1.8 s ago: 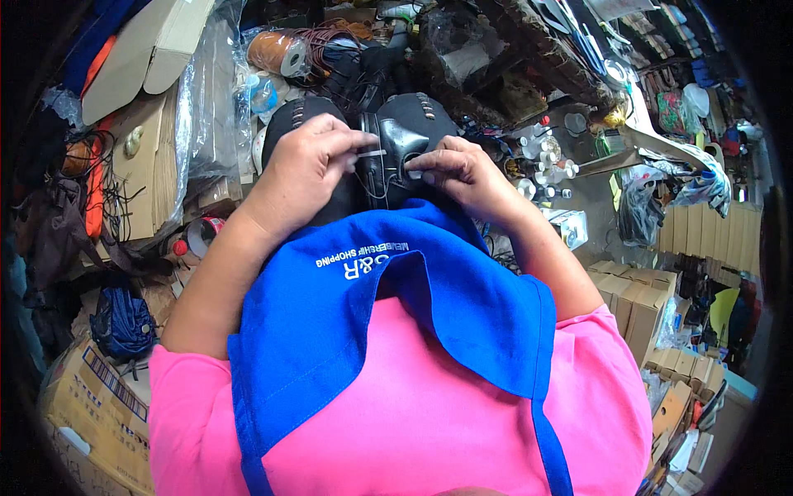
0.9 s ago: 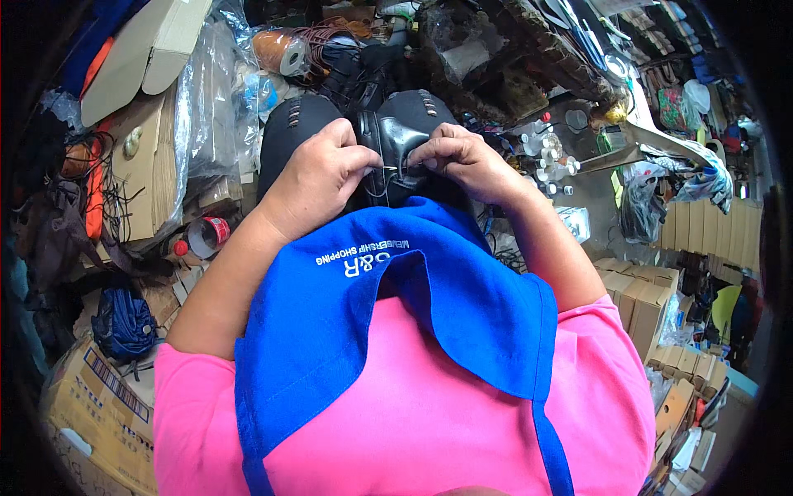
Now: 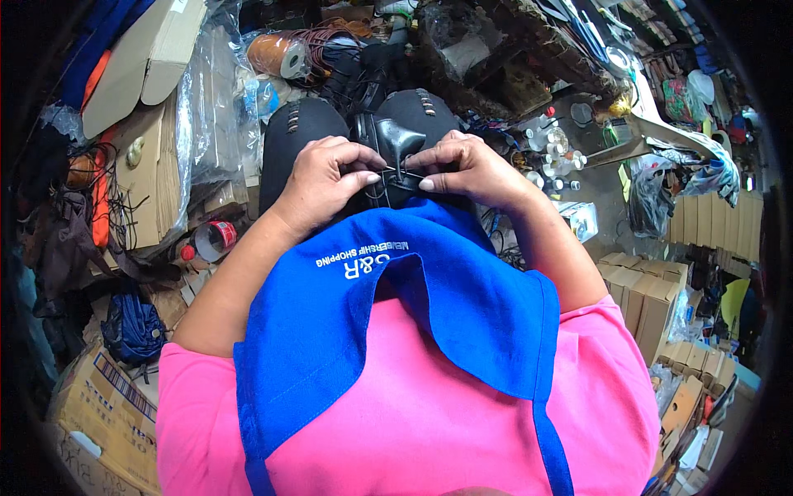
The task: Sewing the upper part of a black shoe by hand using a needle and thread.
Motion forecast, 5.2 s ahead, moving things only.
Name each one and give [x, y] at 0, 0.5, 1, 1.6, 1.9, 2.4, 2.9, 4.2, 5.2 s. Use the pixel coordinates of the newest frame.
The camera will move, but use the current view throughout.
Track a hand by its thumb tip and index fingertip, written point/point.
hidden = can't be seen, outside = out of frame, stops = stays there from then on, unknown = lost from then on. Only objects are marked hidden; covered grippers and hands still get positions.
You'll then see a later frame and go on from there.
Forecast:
sewing needle: [389, 170] [453, 153] [504, 142] [457, 156] [428, 165] [414, 152] [407, 154] [393, 155] [345, 152]
sewing needle: [406, 174] [316, 162] [229, 158] hidden hidden hidden hidden [384, 155] [388, 151]
thin dark thread: [378, 193] [381, 189] [348, 155] [361, 154] [378, 173] [382, 173] [384, 168] [384, 179] [383, 184]
left hand: [367, 178]/[376, 163] [380, 162]/[380, 151] [222, 164]/[220, 162] [191, 127]/[193, 136] [357, 139]/[368, 97] [370, 142]/[383, 108] [376, 143]/[383, 108] [361, 158]/[371, 150] [378, 161]/[377, 152]
right hand: [424, 185]/[412, 165] [400, 170]/[407, 161] [515, 144]/[516, 145] [557, 113]/[551, 111] [448, 171]/[442, 158] [431, 161]/[425, 149] [424, 159]/[415, 150] [428, 161]/[411, 150] [403, 164]/[405, 154]

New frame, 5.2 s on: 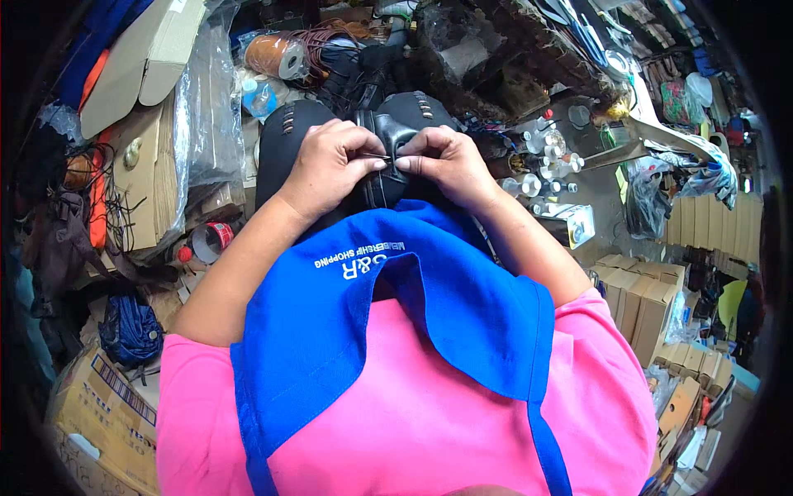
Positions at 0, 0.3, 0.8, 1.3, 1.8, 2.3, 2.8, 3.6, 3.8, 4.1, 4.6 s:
black leather shoe: [389, 151] [356, 158] [386, 152] [373, 158] [382, 154] stops
sewing needle: [343, 154] [325, 153] [376, 155] [295, 145] [209, 141] hidden hidden hidden hidden hidden hidden
sewing needle: [386, 153] [388, 152] [402, 153] [436, 124] [468, 99] [440, 122] [415, 144] [412, 146] [407, 147] [406, 148] [386, 150]
thin dark thread: [380, 186] [378, 185] [373, 183] [362, 187] [338, 149] [351, 153] [373, 158] [376, 158] [375, 159] [376, 161] [374, 170]
left hand: [376, 163]/[374, 154] [313, 162]/[305, 163] [357, 161]/[361, 151] [326, 169]/[336, 164] [181, 140]/[191, 142] [233, 124]/[233, 126] [364, 135]/[379, 103] [366, 137]/[377, 107] [368, 137]/[379, 106] [372, 139]/[381, 108] [346, 140]/[366, 115]
right hand: [401, 167]/[403, 156] [467, 142]/[473, 145] [427, 154]/[433, 143] [418, 158]/[408, 151] [489, 95]/[481, 95] [530, 107]/[523, 104] [429, 150]/[426, 140] [432, 154]/[426, 142] [425, 154]/[418, 142] [416, 151]/[412, 142] [423, 157]/[406, 146]

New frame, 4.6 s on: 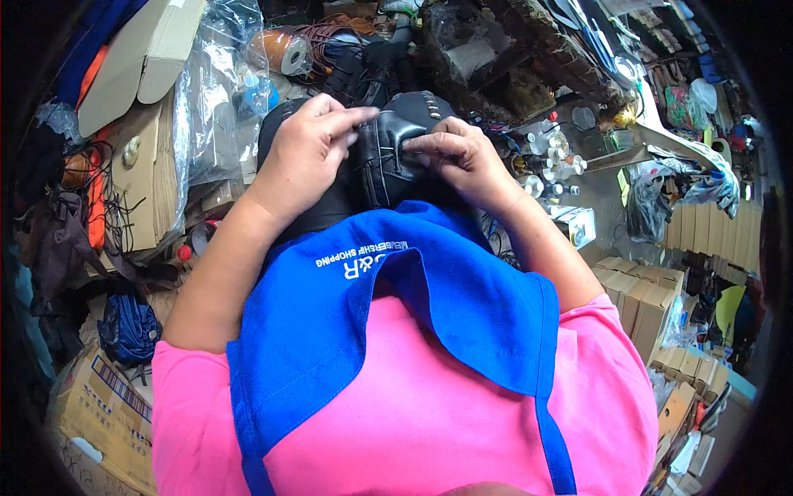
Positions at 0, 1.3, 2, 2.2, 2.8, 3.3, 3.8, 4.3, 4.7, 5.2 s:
sewing needle: hidden [386, 152] [390, 153] [385, 151] hidden hidden [478, 107] hidden hidden hidden
sewing needle: [390, 151] [397, 153] [402, 150] [404, 150] hidden hidden [254, 142] hidden hidden hidden
thin dark thread: [378, 174] [384, 178] [381, 180] [379, 179] hidden hidden [344, 163] [352, 178] [341, 183] [302, 165]
left hand: [350, 142]/[371, 117] [356, 153]/[366, 152] [360, 157]/[377, 148] [349, 157]/[372, 145] [373, 154]/[371, 146] [350, 185]/[356, 179] [205, 120]/[227, 128] [165, 162]/[176, 179] [192, 186]/[204, 200] [157, 195]/[173, 207]
right hand: [428, 160]/[411, 149] [432, 155]/[410, 146] [424, 156]/[409, 145] [419, 158]/[406, 143] [410, 151]/[411, 145] [425, 173]/[422, 171] [510, 87]/[486, 89] [547, 120]/[550, 133] [509, 119]/[516, 135] [475, 85]/[477, 96]

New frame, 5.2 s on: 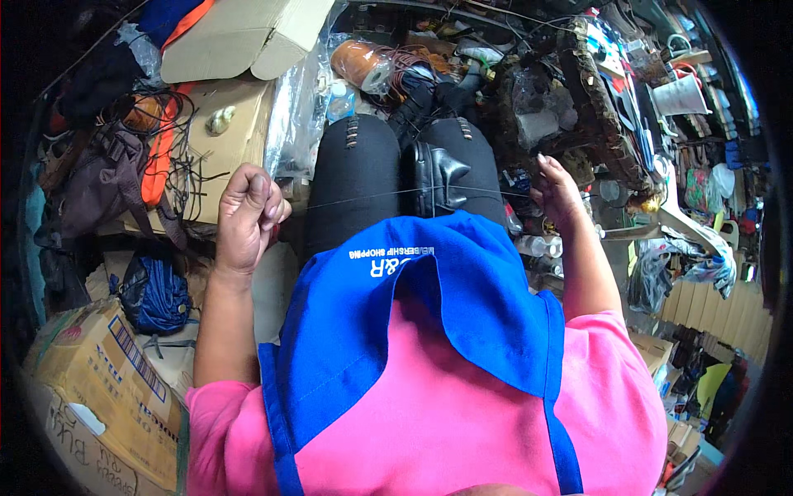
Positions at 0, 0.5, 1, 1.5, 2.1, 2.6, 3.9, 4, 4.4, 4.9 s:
black leather shoe: [439, 177] [431, 186] [449, 185] [454, 186] stops
sewing needle: hidden hidden hidden [480, 186] [473, 183] [460, 184] [467, 184] [465, 185] hidden hidden
thin dark thread: [399, 191] [433, 197] [447, 201] [452, 205] [451, 203] [450, 206] [446, 206] stops
left hand: [259, 176]/[270, 193] [421, 180]/[445, 145] [438, 174]/[447, 153] [444, 173]/[452, 151] [448, 175]/[455, 147] [420, 170]/[436, 150] [430, 190]/[443, 179] [435, 193]/[445, 180] [445, 189]/[444, 181] [429, 188]/[433, 184]
right hand: [540, 156]/[539, 165] [473, 181]/[454, 162] [496, 185]/[485, 169] [497, 196]/[492, 184] [487, 186]/[481, 178] [485, 198]/[478, 185] [478, 193]/[468, 178] [474, 194]/[466, 177] [470, 189]/[474, 180] [479, 189]/[479, 184]

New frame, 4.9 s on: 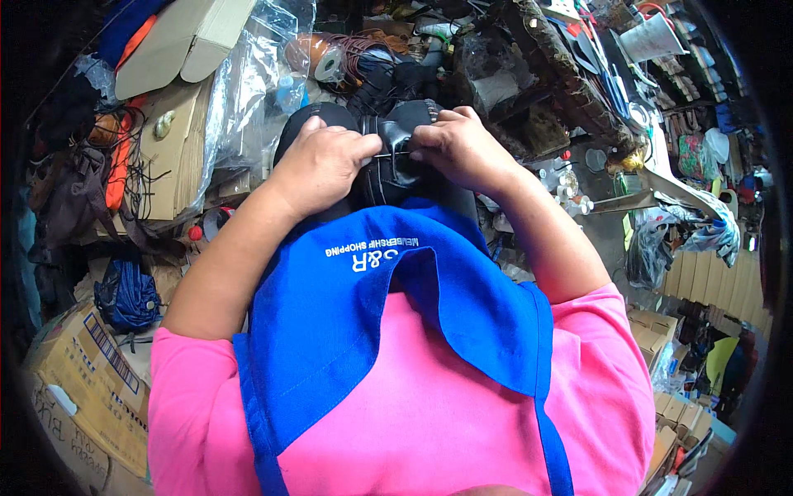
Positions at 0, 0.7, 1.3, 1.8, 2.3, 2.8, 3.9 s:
sewing needle: hidden [335, 129] hidden hidden hidden hidden [390, 148]
sewing needle: hidden [476, 98] [431, 154] [420, 144] [414, 147] [414, 145] [402, 149]
thin dark thread: [379, 179] [378, 173] [380, 155] [387, 171] [391, 172] [393, 171] [387, 175]
left hand: [360, 160]/[363, 155] [315, 99]/[331, 110] [361, 130]/[364, 103] [378, 140]/[388, 116] [384, 142]/[395, 117] [388, 143]/[395, 118] [365, 151]/[373, 145]
right hand: [421, 157]/[421, 151] [502, 77]/[480, 82] [453, 158]/[449, 148] [432, 151]/[431, 141] [428, 154]/[423, 144] [425, 149]/[420, 142] [431, 149]/[413, 142]

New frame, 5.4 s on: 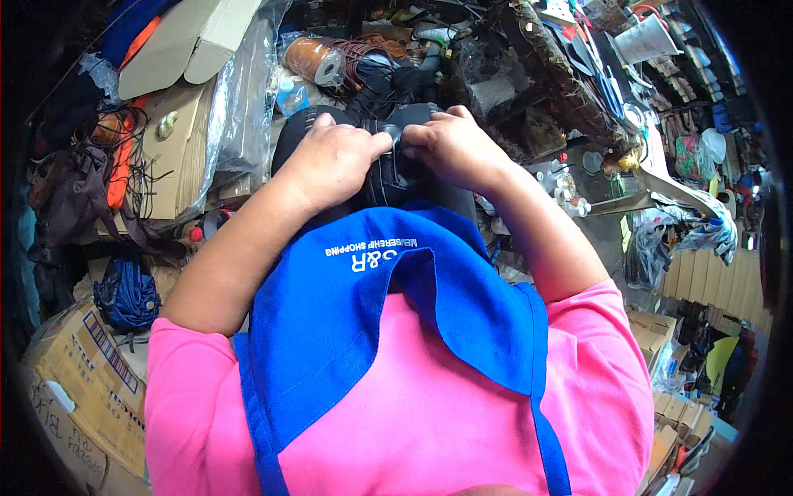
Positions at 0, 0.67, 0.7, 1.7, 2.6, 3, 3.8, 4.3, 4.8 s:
sewing needle: hidden hidden hidden [425, 165] [416, 153] [409, 153] [395, 150] [400, 152] [405, 153]
thin dark thread: [380, 180] [350, 145] [350, 148] [392, 173] [393, 177] [391, 177] stops
left hand: [362, 153]/[372, 149] [258, 87]/[269, 102] [247, 94]/[255, 110] [387, 147]/[393, 128] [389, 150]/[396, 129] [388, 148]/[393, 128] [357, 153]/[375, 131] [364, 154]/[373, 145] [366, 161]/[381, 143]
right hand: [415, 154]/[414, 148] [500, 82]/[484, 91] [503, 85]/[492, 96] [446, 166]/[437, 153] [429, 159]/[422, 150] [420, 159]/[416, 151] [427, 160]/[415, 151] [425, 155]/[413, 149] [418, 164]/[409, 145]

